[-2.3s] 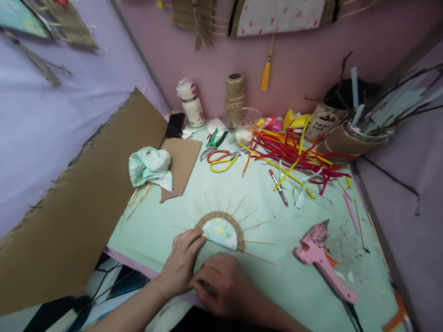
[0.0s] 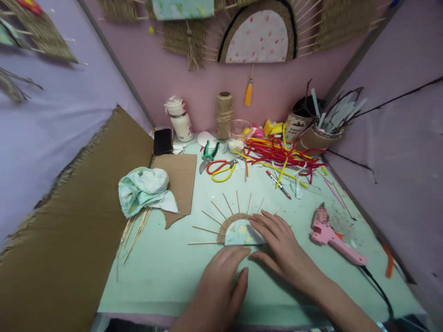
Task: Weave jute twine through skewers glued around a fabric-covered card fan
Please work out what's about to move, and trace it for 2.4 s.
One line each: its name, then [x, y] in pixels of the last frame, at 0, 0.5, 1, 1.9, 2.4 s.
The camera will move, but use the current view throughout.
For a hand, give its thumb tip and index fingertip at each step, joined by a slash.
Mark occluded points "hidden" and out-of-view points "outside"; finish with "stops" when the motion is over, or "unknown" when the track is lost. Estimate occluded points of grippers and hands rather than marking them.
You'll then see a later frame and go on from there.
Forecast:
left hand: [246, 273]/[254, 251] [264, 271]/[246, 224] [222, 214]/[223, 216] [268, 171]/[267, 175] [263, 166]/[261, 167]
right hand: [256, 249]/[249, 223] [256, 228]/[246, 211] [276, 209]/[269, 202] [319, 223]/[326, 215] [302, 216]/[304, 209]

